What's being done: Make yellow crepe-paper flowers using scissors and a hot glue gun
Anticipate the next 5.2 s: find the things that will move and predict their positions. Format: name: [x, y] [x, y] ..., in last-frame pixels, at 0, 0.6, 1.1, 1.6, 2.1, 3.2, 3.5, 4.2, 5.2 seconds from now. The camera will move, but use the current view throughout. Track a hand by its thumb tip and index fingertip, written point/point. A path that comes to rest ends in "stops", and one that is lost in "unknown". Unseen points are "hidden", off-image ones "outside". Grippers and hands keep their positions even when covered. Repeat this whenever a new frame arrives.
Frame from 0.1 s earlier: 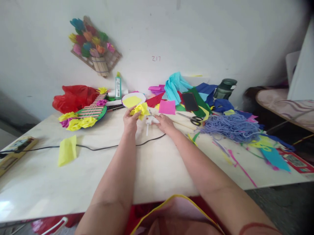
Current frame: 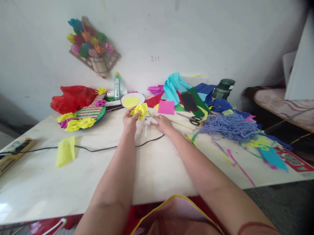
yellow crepe-paper flower: [140, 111] [145, 114] [145, 114] [147, 116] [149, 117] [151, 119] stops
white hot glue gun: [150, 121] [147, 127] stops
thin wooden stick: [180, 124] [171, 120] [170, 116] [168, 114] [168, 113] [170, 111] stops
left hand: [141, 112]/[136, 107] [146, 115]/[142, 109] [148, 117]/[144, 110] [149, 118]/[145, 111] [150, 119]/[146, 112] [151, 120]/[149, 113] stops
right hand: [155, 124]/[152, 117] [169, 121]/[172, 118] [174, 118]/[171, 118] [164, 110]/[165, 114] [163, 111]/[164, 113] [161, 112]/[163, 113] stops

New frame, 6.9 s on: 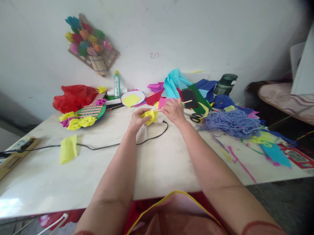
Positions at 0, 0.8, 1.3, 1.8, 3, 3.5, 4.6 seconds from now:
thin wooden stick: [172, 106] [172, 107] [170, 113] [170, 112] [161, 102] [158, 105] [159, 105]

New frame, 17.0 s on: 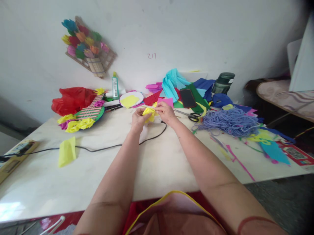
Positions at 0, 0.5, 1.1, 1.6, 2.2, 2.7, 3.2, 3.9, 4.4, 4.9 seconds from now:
thin wooden stick: [159, 110] [159, 109] [155, 109] stops
left hand: [153, 113]/[146, 111] [153, 113]/[145, 111] [151, 115]/[145, 107] [150, 116]/[144, 110] [151, 117]/[145, 110] [149, 116]/[146, 110] stops

